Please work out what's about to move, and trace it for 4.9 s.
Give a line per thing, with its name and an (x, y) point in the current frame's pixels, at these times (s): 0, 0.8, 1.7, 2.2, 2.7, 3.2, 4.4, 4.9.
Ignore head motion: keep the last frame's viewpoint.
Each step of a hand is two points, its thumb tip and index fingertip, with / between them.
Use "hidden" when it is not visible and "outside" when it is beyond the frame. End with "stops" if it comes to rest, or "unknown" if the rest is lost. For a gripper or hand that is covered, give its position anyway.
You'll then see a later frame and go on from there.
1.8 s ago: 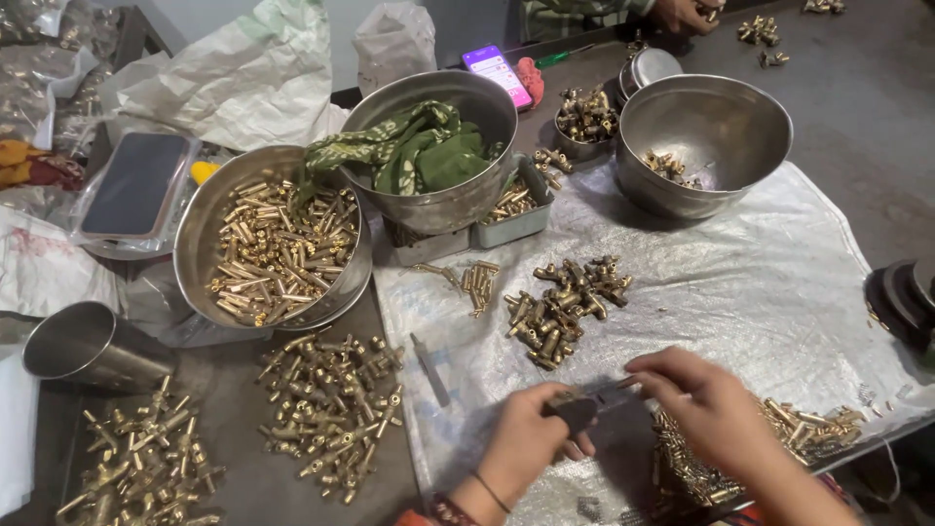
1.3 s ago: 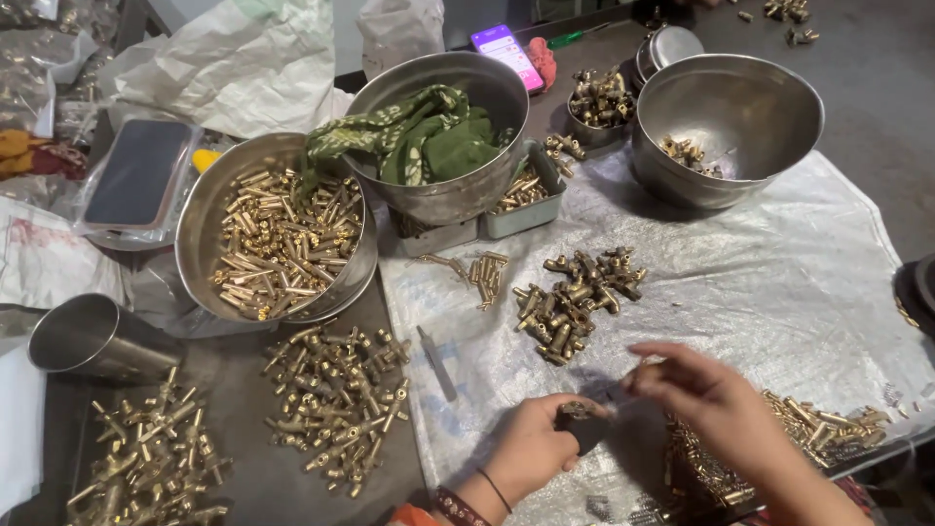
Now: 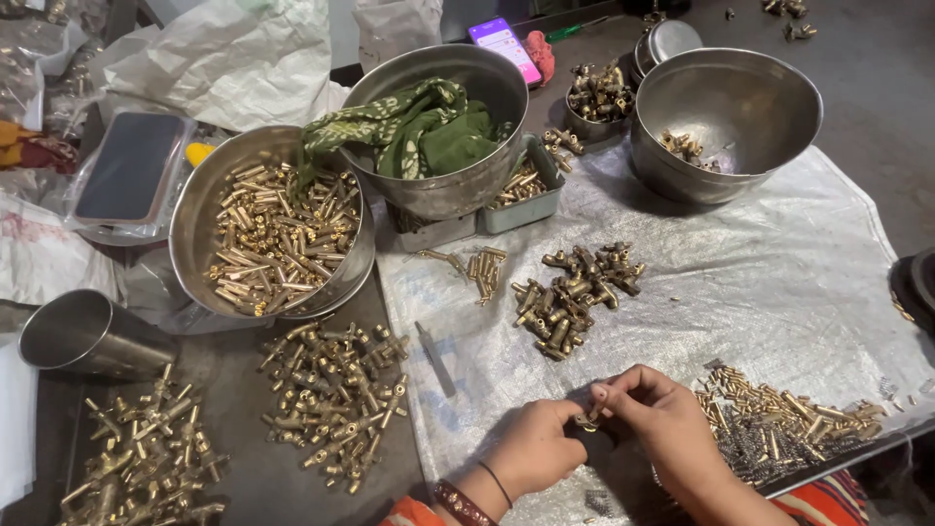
brass valve body: (584, 421) (576, 423) hidden hidden hidden (576, 434) hidden (563, 420)
left hand: (579, 449)/(592, 434) (595, 450)/(587, 451) (591, 422)/(596, 448) (592, 425)/(598, 444) (588, 414)/(600, 434) (581, 409)/(593, 434) (578, 407)/(590, 427) (563, 378)/(579, 420)
right hand: (603, 390)/(609, 399) (592, 411)/(594, 408) (632, 409)/(630, 388) (692, 405)/(692, 385) (670, 407)/(671, 385) (634, 410)/(625, 399) (652, 412)/(634, 378) (608, 418)/(600, 402)

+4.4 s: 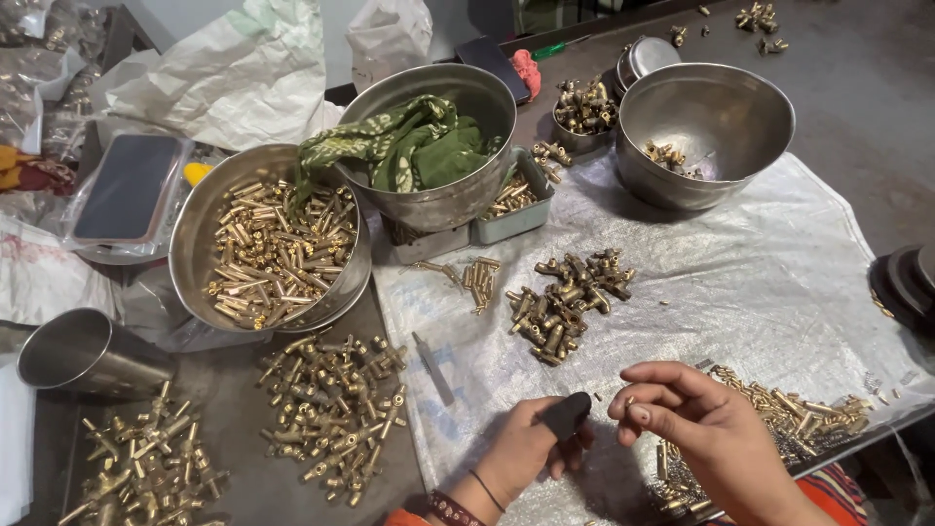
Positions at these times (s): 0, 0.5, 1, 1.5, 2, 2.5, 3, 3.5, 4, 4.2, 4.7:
pile of brass valve bodies: (565, 302) (565, 302) (565, 302) (565, 302) (565, 302) (565, 303) (563, 333) stops
brass valve body: hidden hidden hidden hidden hidden hidden hidden hidden (615, 376) (582, 420) (584, 423)
left hand: (573, 408)/(585, 428) (557, 380)/(574, 422) (544, 391)/(559, 403) (552, 396)/(571, 401) (561, 394)/(583, 413) (580, 450)/(584, 450) (580, 423)/(588, 440) (568, 441)/(596, 423) (586, 436)/(589, 384) (573, 452)/(589, 419) (569, 450)/(601, 420)
right hand: (644, 409)/(626, 377) (602, 418)/(594, 403) (572, 425)/(572, 411) (573, 423)/(577, 408) (580, 427)/(578, 407) (609, 254)/(623, 234) (599, 315)/(591, 304) (613, 383)/(611, 355) (644, 375)/(633, 366) (684, 369)/(682, 360) (730, 402)/(734, 383)

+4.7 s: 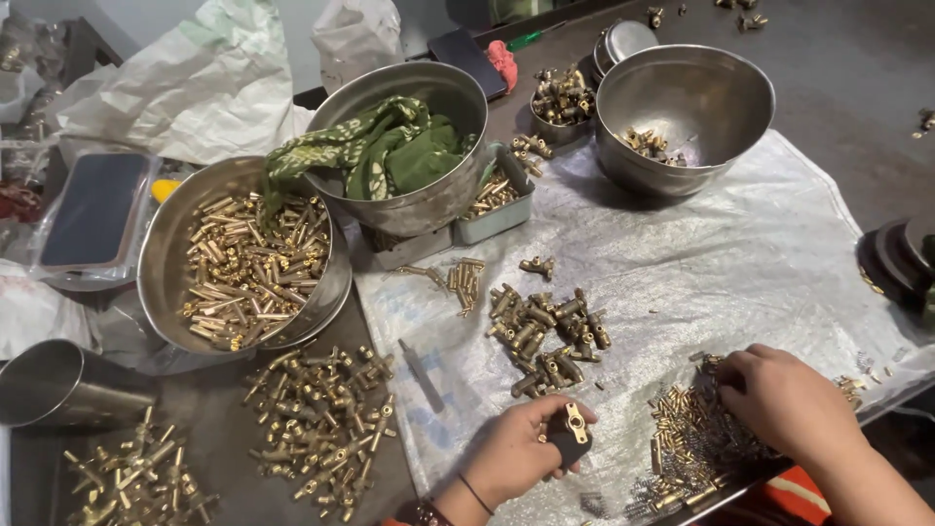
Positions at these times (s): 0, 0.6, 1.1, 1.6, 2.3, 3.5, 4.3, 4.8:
brass valve body: (576, 424) (576, 435) (561, 421) (563, 423) (565, 433) (567, 416) (547, 457) (549, 444)
left hand: (562, 452)/(592, 420) (571, 456)/(587, 430) (568, 452)/(588, 415) (566, 451)/(583, 425) (578, 448)/(585, 427) (561, 442)/(582, 411) (569, 420)/(574, 441) (556, 402)/(569, 430)
right hand: (722, 392)/(725, 372) (619, 409)/(611, 397) (613, 414)/(607, 404) (615, 406)/(608, 399) (602, 448)/(582, 424) (596, 392)/(582, 389) (579, 436)/(569, 415) (687, 392)/(679, 370)

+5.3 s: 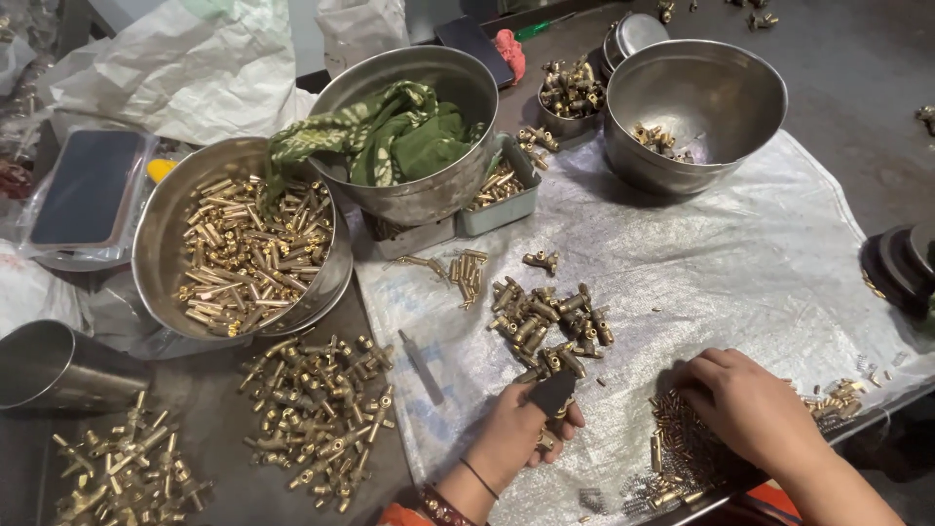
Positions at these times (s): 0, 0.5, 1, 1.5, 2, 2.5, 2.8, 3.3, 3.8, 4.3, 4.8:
left hand: (560, 387)/(573, 421) (544, 378)/(562, 393) (537, 387)/(552, 394) (530, 393)/(541, 390) (539, 391)/(562, 395) (532, 394)/(548, 393) (535, 393)/(557, 396) (544, 392)/(566, 386) (551, 387)/(569, 403) (565, 400)/(579, 416) (569, 392)/(584, 402)
right hand: (681, 395)/(675, 371) (568, 420)/(566, 396) (565, 412)/(569, 397) (563, 412)/(566, 395) (563, 415)/(568, 401) (565, 413)/(571, 401) (562, 413)/(566, 400) (564, 417)/(569, 405) (592, 381)/(594, 362) (613, 353)/(607, 320) (623, 352)/(618, 334)

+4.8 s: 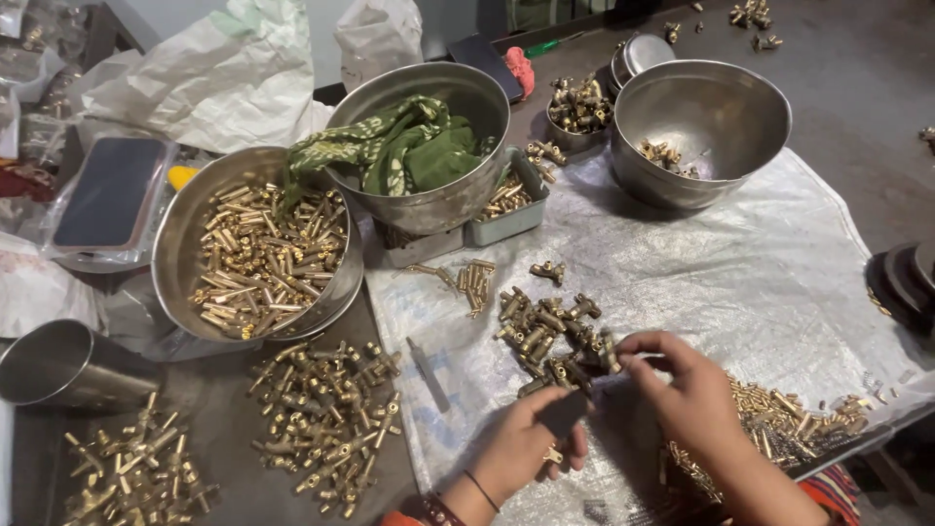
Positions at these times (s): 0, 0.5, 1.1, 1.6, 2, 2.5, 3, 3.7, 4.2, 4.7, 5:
brass valve body: (609, 355) (563, 399) (570, 423) (573, 423) (560, 427) (565, 420) (567, 423) (564, 422) (561, 421) (562, 427) (558, 429)
left hand: (574, 404)/(589, 415) (578, 420)/(588, 400) (576, 445)/(592, 433) (570, 449)/(598, 427) (563, 449)/(588, 420) (574, 442)/(598, 424) (572, 445)/(591, 428) (569, 439)/(585, 432) (560, 447)/(585, 413) (558, 451)/(587, 421) (578, 448)/(589, 429)
right hand: (627, 365)/(623, 348) (729, 360)/(724, 347) (665, 414)/(666, 387) (648, 403)/(649, 380) (584, 426)/(581, 409) (733, 379)/(742, 367) (741, 380)/(744, 371) (726, 372)/(726, 354) (590, 416)/(578, 393) stops

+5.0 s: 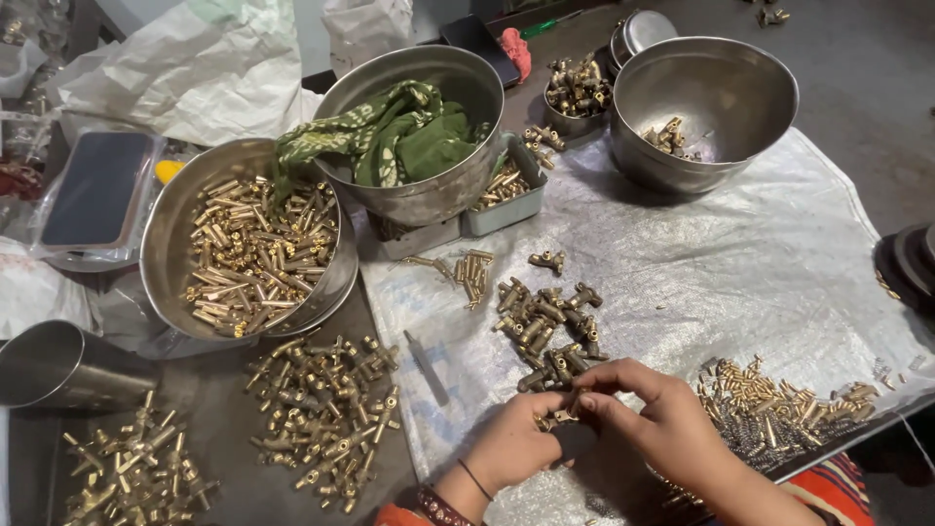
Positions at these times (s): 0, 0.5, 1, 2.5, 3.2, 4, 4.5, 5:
left hand: (578, 437)/(590, 418) (576, 443)/(585, 431) (582, 442)/(590, 436) (577, 411)/(591, 424) (569, 398)/(583, 417) (552, 393)/(570, 401) (532, 388)/(547, 387) (533, 373)/(561, 396)
right hand: (591, 402)/(582, 385) (594, 413)/(582, 389) (588, 424)/(577, 405) (654, 381)/(646, 348) (664, 415)/(657, 394) (602, 417)/(598, 397) (572, 416)/(572, 401) (570, 410)/(574, 397)

